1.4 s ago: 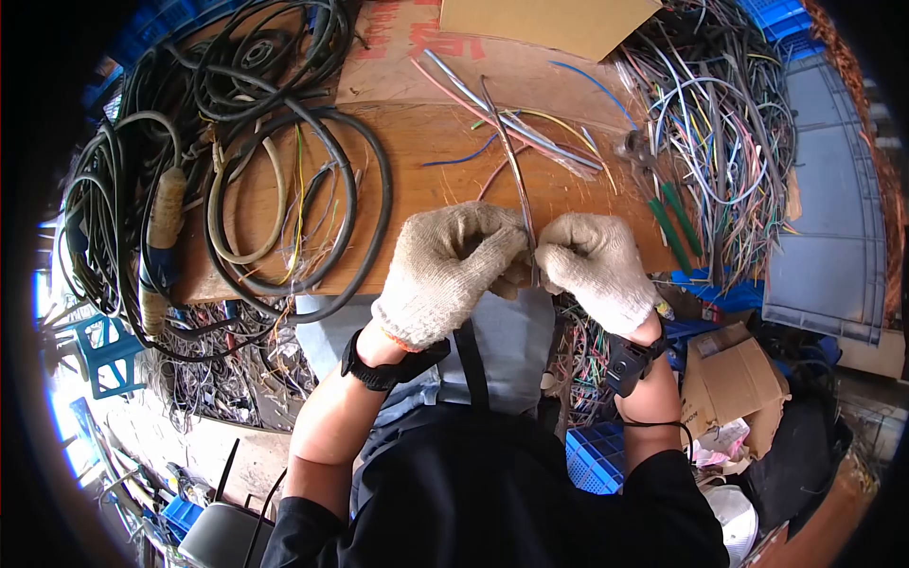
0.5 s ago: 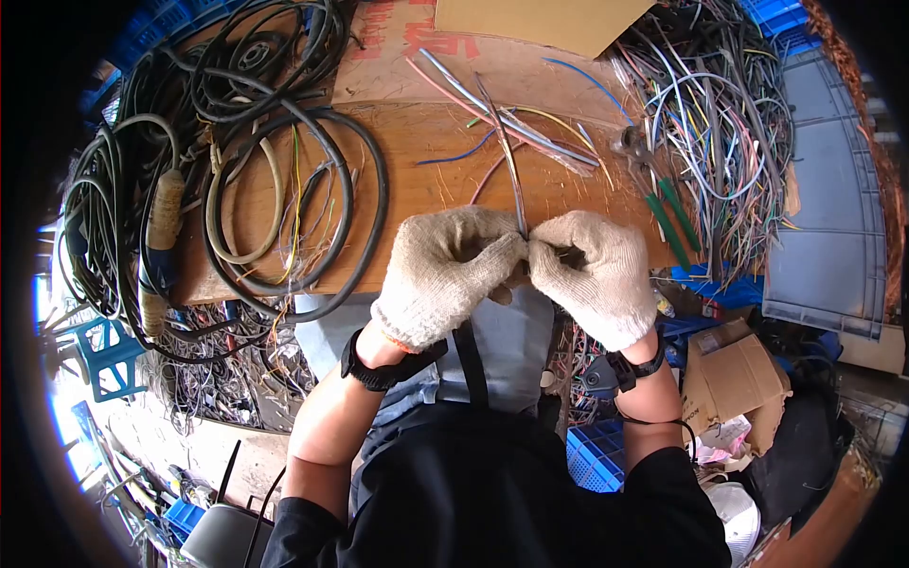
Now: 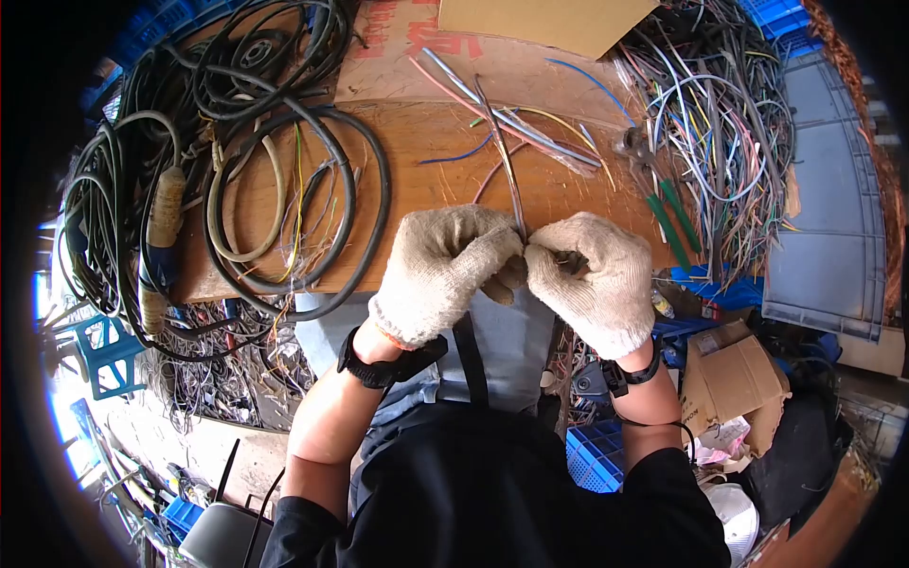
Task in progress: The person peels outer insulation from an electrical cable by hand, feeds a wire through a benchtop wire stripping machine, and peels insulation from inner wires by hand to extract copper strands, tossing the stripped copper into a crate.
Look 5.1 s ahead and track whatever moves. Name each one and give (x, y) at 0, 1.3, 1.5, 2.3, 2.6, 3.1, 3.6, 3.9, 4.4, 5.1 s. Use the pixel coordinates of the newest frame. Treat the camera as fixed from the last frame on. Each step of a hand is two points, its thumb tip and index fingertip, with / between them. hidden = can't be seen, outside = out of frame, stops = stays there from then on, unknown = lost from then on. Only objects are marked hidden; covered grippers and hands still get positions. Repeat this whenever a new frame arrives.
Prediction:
short slit gray wire with copper core: (510, 170) (474, 171) (483, 174) (494, 178) (518, 199) (546, 233) (512, 297) (512, 305) (531, 308) (535, 322)
left hand: (511, 233)/(516, 247) (521, 234)/(516, 250) (518, 234)/(516, 256) (531, 263)/(519, 275) (535, 285)/(521, 285) (506, 248)/(520, 241) (469, 234)/(492, 251) (483, 259)/(500, 271) (513, 286)/(520, 286) (491, 270)/(498, 282)
right hand: (529, 257)/(538, 242) (545, 271)/(544, 263) (540, 282)/(539, 272) (567, 226)/(553, 228) (536, 224)/(529, 220) (558, 266)/(554, 268) (535, 334)/(535, 326) (553, 307)/(537, 303) (526, 311)/(537, 300) (532, 329)/(542, 320)

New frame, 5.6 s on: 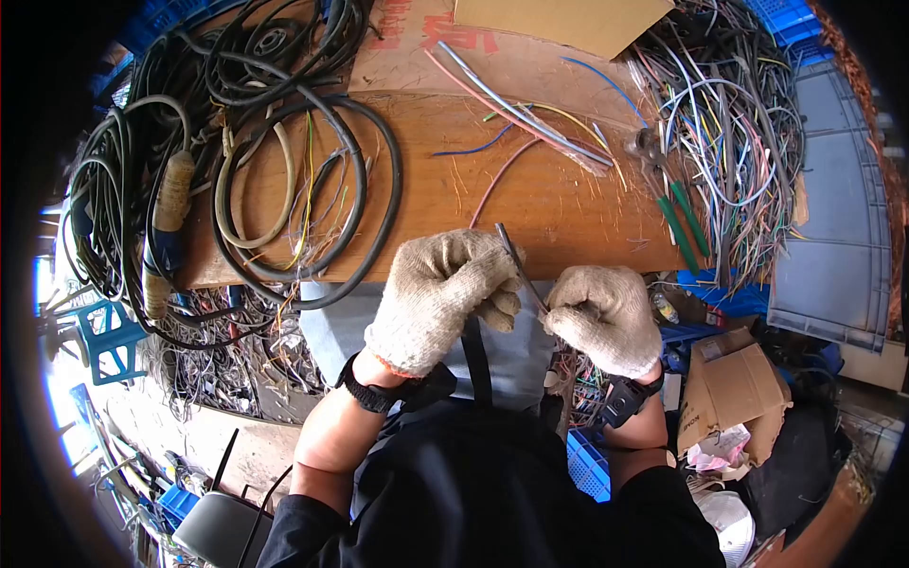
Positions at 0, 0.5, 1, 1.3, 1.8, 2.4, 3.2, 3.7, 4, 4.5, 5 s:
short slit gray wire with copper core: (547, 315) (558, 289) (548, 286) (566, 273) (542, 146) (505, 173) (537, 213) (529, 176) (513, 181) (514, 182) (495, 180)
left hand: (501, 256)/(513, 265) (527, 286)/(528, 286) (529, 272)/(528, 280) (546, 260)/(548, 273) (502, 137)/(519, 161) (480, 165)/(491, 177) (488, 175)/(498, 189) (491, 174)/(500, 188) (487, 169)/(496, 179) (500, 182)/(507, 193) (486, 176)/(496, 190)
right hand: (551, 319)/(551, 319) (561, 292)/(559, 293) (548, 291)/(553, 283) (573, 281)/(574, 282) (541, 134)/(534, 147) (503, 185)/(509, 182) (516, 175)/(507, 201) (527, 179)/(525, 177) (526, 182)/(517, 188) (534, 198)/(526, 201) (566, 169)/(546, 179)

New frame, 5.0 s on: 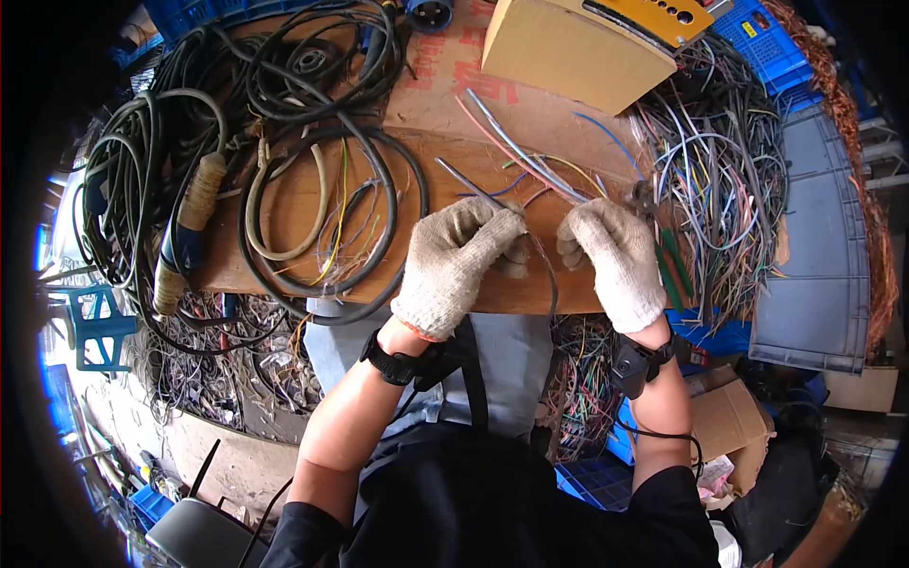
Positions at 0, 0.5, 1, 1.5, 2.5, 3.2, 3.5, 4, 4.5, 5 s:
short slit gray wire with copper core: (520, 224) (517, 224) (517, 219) (533, 199) (533, 199) (533, 199) (533, 199) (533, 199) (533, 199) (560, 201)
left hand: (512, 220)/(517, 232) (502, 215)/(514, 223) (509, 217)/(512, 223) (516, 219)/(507, 203) (524, 236)/(523, 235) (522, 233)/(524, 237) (526, 239)/(528, 242) (513, 229)/(521, 239) (439, 206)/(484, 241) (510, 220)/(521, 224)
right hand: (576, 218)/(557, 225) (639, 190)/(557, 204) (663, 196)/(561, 194) (711, 233)/(606, 184) (552, 275)/(579, 264) (553, 294)/(581, 296) (551, 294)/(580, 298) (593, 250)/(599, 252) (537, 228)/(560, 231) (555, 214)/(571, 215)

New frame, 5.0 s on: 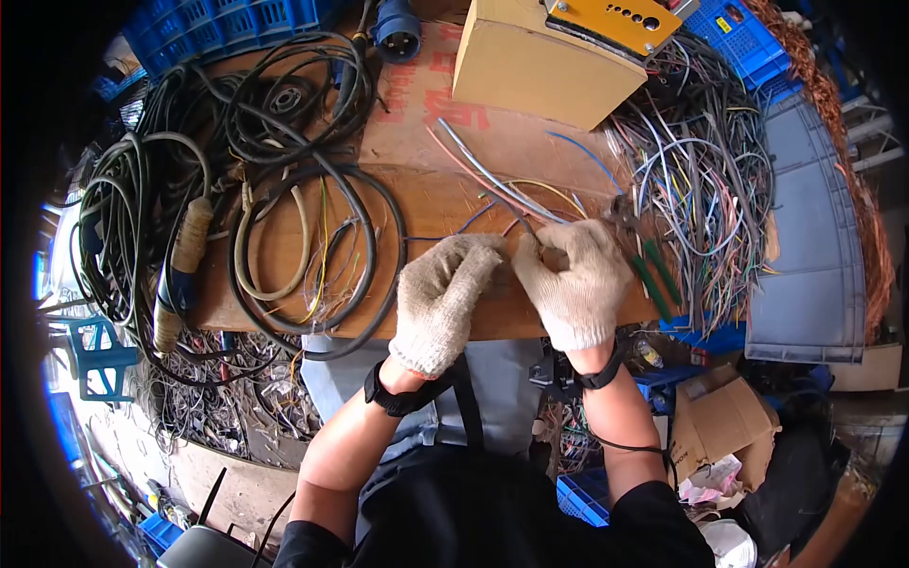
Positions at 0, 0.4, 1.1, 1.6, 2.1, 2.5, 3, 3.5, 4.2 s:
short slit gray wire with copper core: (530, 230) (479, 248) (478, 253) (487, 258) (489, 257) (498, 253) (514, 256) (524, 233) (512, 236)
left hand: (482, 253)/(494, 254) (497, 266)/(504, 272) (464, 248)/(484, 235) (514, 289)/(514, 275) (516, 287)/(512, 270) (519, 298)/(513, 263) (508, 294)/(502, 286) (507, 310)/(499, 295) (336, 273)/(468, 323)
right hand: (528, 241)/(543, 242) (504, 285)/(523, 273) (523, 306)/(533, 292) (524, 310)/(539, 292) (542, 312)/(548, 297) (564, 301)/(569, 294) (578, 304)/(584, 294) (573, 292)/(581, 281) (573, 289)/(577, 279)

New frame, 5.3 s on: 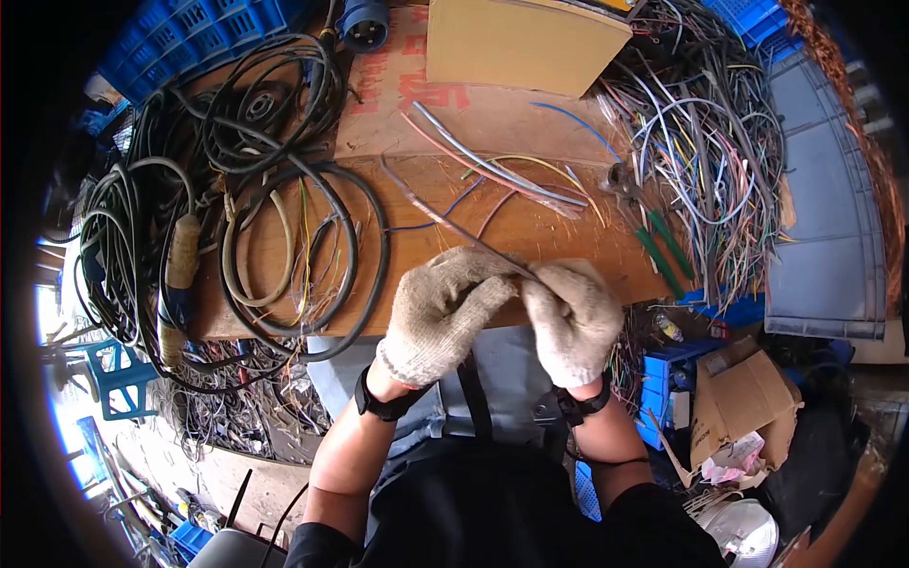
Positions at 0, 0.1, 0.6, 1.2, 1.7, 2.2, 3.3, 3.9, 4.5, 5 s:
short slit gray wire with copper core: (457, 230) (450, 228) (445, 235) (447, 232) (437, 224) (446, 223) (456, 224) (444, 247) (449, 235) (457, 234)
left hand: (509, 290)/(510, 275) (501, 284)/(502, 274) (488, 273)/(488, 268) (488, 279)/(491, 280) (485, 274)/(490, 282) (475, 268)/(483, 273) (491, 278)/(497, 285) (495, 295)/(504, 279) (489, 279)/(496, 279) (485, 278)/(497, 285)
right hand: (525, 288)/(536, 272) (514, 287)/(524, 269) (525, 298)/(531, 281) (514, 312)/(521, 295) (508, 334)/(524, 285) (532, 309)/(533, 287) (535, 295)/(537, 286) (536, 288)/(538, 280) (561, 296)/(545, 298) (526, 316)/(523, 305)

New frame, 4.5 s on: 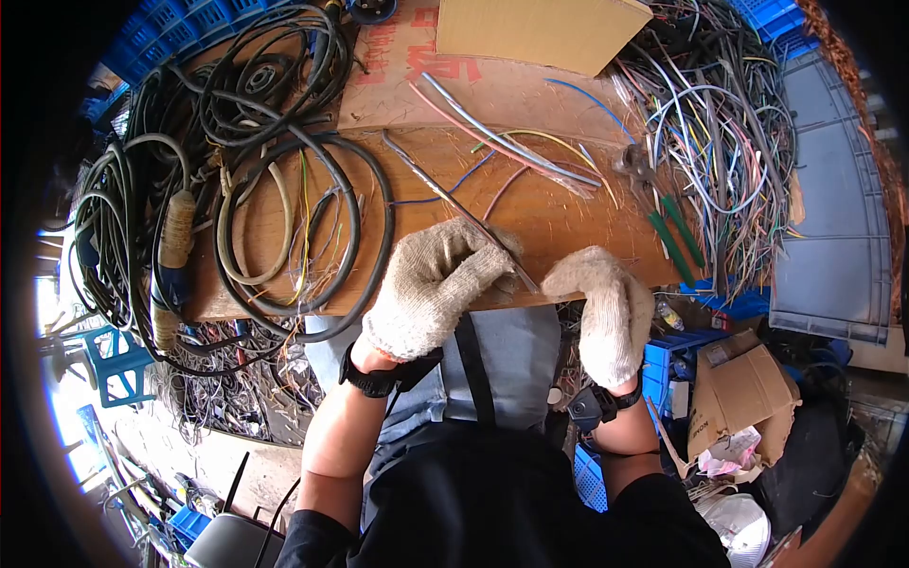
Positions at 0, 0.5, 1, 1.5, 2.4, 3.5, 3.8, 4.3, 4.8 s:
short slit gray wire with copper core: (460, 209) (468, 208) (473, 206) (477, 206) (488, 202) (482, 207) (479, 210) (471, 205) (493, 188)
left hand: (502, 256)/(509, 257) (498, 255)/(510, 263) (504, 260)/(512, 269) (501, 263)/(511, 269) (514, 269)/(520, 279) (505, 266)/(510, 273) (505, 272)/(509, 279) (508, 271)/(513, 276) (507, 277)/(520, 259)
right hand: (578, 277)/(559, 279) (538, 297)/(536, 285) (536, 301)/(534, 293) (537, 299)/(532, 295) (528, 306)/(532, 300) (538, 299)/(530, 296) (561, 280)/(545, 278) (523, 299)/(535, 286) (532, 283)/(534, 277)

